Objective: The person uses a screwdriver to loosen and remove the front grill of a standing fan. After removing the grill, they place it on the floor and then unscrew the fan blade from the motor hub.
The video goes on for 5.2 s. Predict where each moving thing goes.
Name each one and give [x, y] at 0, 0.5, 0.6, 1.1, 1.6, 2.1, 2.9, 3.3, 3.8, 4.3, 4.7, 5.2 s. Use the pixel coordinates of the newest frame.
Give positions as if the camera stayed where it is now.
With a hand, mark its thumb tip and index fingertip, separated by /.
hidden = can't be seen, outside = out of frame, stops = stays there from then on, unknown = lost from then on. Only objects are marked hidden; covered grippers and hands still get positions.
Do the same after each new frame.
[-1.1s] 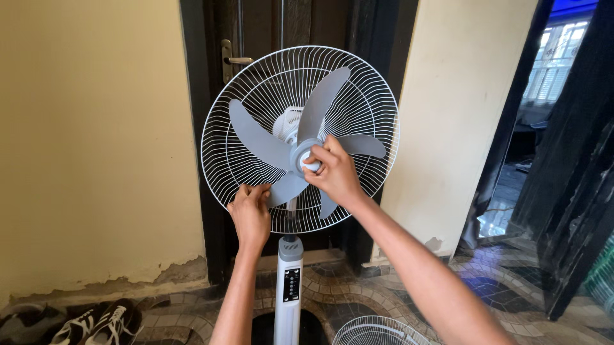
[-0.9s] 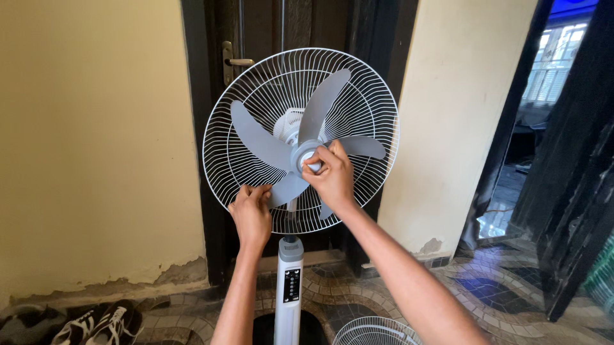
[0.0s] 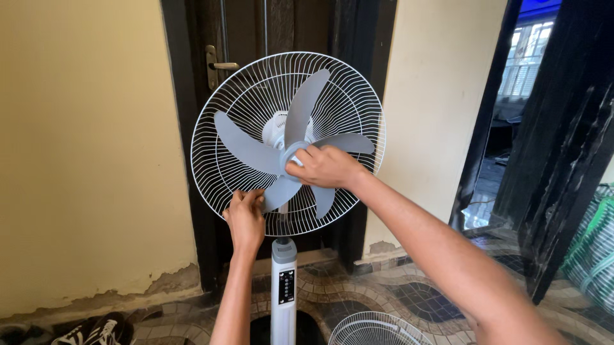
left hand: [258, 199]/[263, 192] [257, 200]/[261, 193] [257, 200]/[261, 194] [258, 201]/[262, 193] [256, 203]/[260, 193] [272, 206]/[259, 184] [265, 209]/[261, 178] stops
right hand: [295, 173]/[296, 159] [294, 165]/[305, 161] [293, 161]/[305, 158] [301, 176]/[307, 158] [293, 171]/[312, 173] [298, 176]/[310, 165] [296, 181]/[301, 164] [295, 177]/[299, 164] [298, 181]/[298, 165] [296, 177]/[300, 166] [301, 176]/[308, 162] [299, 174]/[297, 167]

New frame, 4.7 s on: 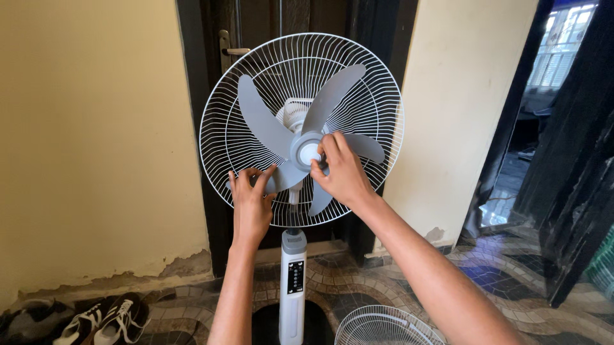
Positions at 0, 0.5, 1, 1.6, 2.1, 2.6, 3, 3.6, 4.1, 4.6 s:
left hand: [273, 195]/[273, 165] [273, 195]/[273, 165] [273, 195]/[273, 165] [274, 195]/[273, 165] [273, 195]/[273, 166] [272, 195]/[272, 165] [270, 194]/[271, 165] [268, 194]/[271, 165] [298, 232]/[299, 221] [284, 180]/[274, 160]
right hand: [314, 162]/[321, 148] [312, 160]/[310, 153] [306, 172]/[312, 153] [312, 170]/[310, 153] [308, 171]/[309, 153] [307, 168]/[311, 150] [305, 163]/[313, 147] [303, 171]/[313, 153] [307, 165]/[317, 152] [307, 164]/[318, 150]

